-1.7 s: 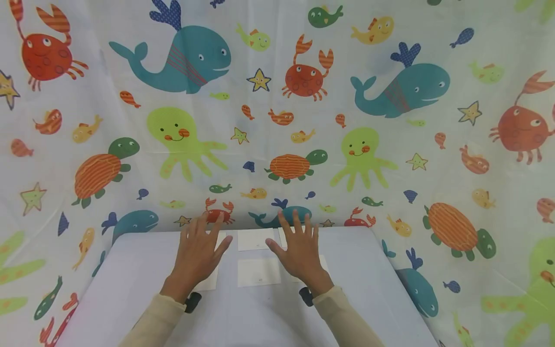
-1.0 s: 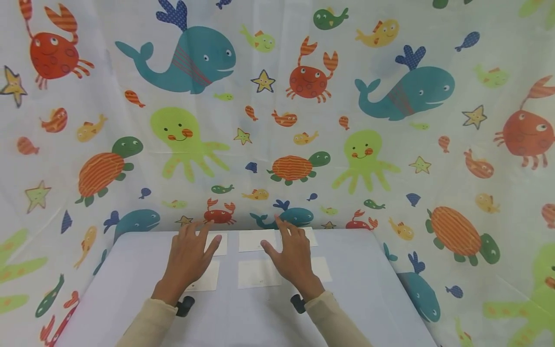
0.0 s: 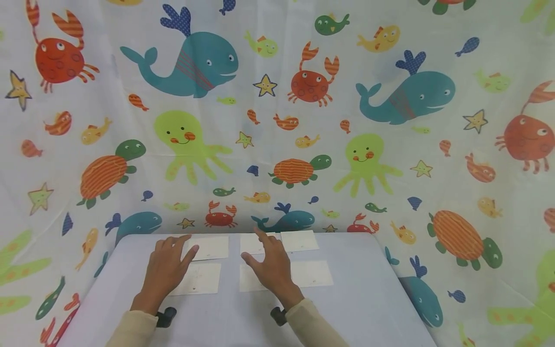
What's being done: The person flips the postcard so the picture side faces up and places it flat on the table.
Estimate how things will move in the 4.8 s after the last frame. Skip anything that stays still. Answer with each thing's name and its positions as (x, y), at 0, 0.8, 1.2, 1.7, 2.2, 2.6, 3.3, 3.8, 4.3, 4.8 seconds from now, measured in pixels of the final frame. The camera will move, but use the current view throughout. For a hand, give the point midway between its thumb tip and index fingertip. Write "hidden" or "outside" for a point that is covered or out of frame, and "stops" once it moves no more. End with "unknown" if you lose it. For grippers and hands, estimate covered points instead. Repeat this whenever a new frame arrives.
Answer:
left hand: (186, 245) (178, 262) (175, 264) (170, 269) (167, 272) (168, 274) (175, 276) stops
right hand: (244, 241) (227, 254) (224, 259) (223, 263) (220, 268) (217, 270) (212, 273) (211, 273) stops

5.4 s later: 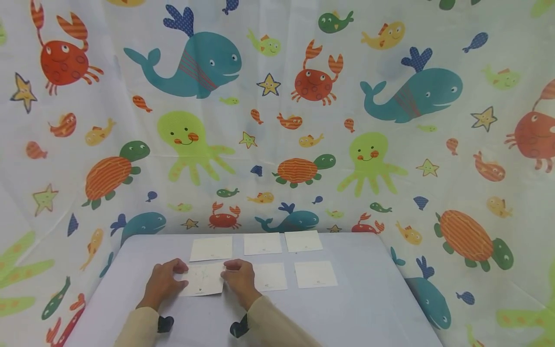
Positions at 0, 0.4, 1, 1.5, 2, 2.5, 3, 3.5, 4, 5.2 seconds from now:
red and white postcard with four large characters: (201, 280) (201, 280) (203, 277) (204, 277) (203, 277) (204, 273) (205, 263) (207, 254) (208, 255) (209, 265)
left hand: (179, 279) (179, 279) (178, 276) (175, 275) (174, 272) (174, 268) (175, 265) (176, 261) (177, 259) (178, 267)
right hand: (217, 272) (217, 274) (219, 272) (221, 269) (222, 271) (223, 267) (225, 264) (224, 262) (226, 257) (226, 264)

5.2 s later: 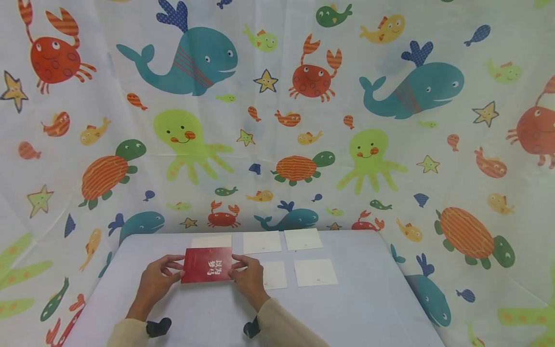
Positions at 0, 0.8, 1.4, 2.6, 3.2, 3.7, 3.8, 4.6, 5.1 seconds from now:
red and white postcard with four large characters: (207, 264) (207, 271) (207, 272) stops
left hand: (176, 266) (176, 274) (176, 276) (177, 277) (183, 274) (191, 270) (192, 270) (205, 268) (211, 268)
right hand: (225, 264) (224, 270) (224, 272) (224, 271) (228, 268) (231, 267) (233, 267) (245, 265) (253, 265)

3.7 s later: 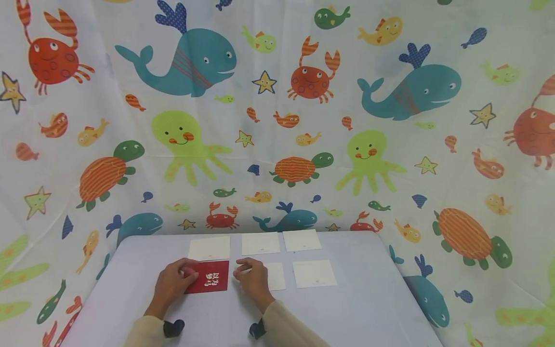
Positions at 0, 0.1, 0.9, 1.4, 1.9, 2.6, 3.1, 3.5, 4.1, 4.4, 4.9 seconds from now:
left hand: (189, 272) (191, 271) (204, 269) (209, 269) (217, 268) (229, 266) (233, 270) (236, 273) (237, 276) stops
right hand: (230, 268) (231, 268) (243, 266) (252, 266) (261, 265) (271, 267) (275, 271) (277, 273) (275, 276) (275, 275) (277, 272)

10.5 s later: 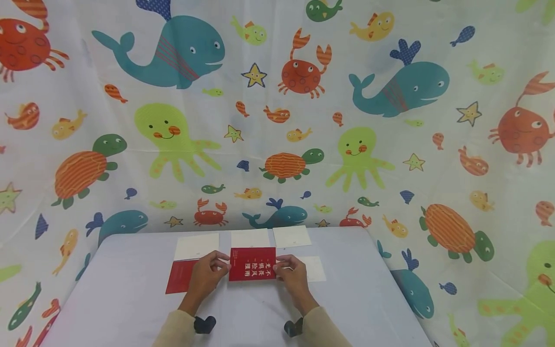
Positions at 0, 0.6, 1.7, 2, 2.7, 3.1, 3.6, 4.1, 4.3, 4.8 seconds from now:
left hand: (223, 264) (223, 265) (222, 271) (221, 271) (221, 272) (226, 271) (235, 269) (240, 269) (242, 268) (245, 267)
right hand: (270, 264) (269, 268) (267, 270) (266, 270) (265, 272) (269, 270) (272, 268) (277, 268) (279, 268) (284, 268)

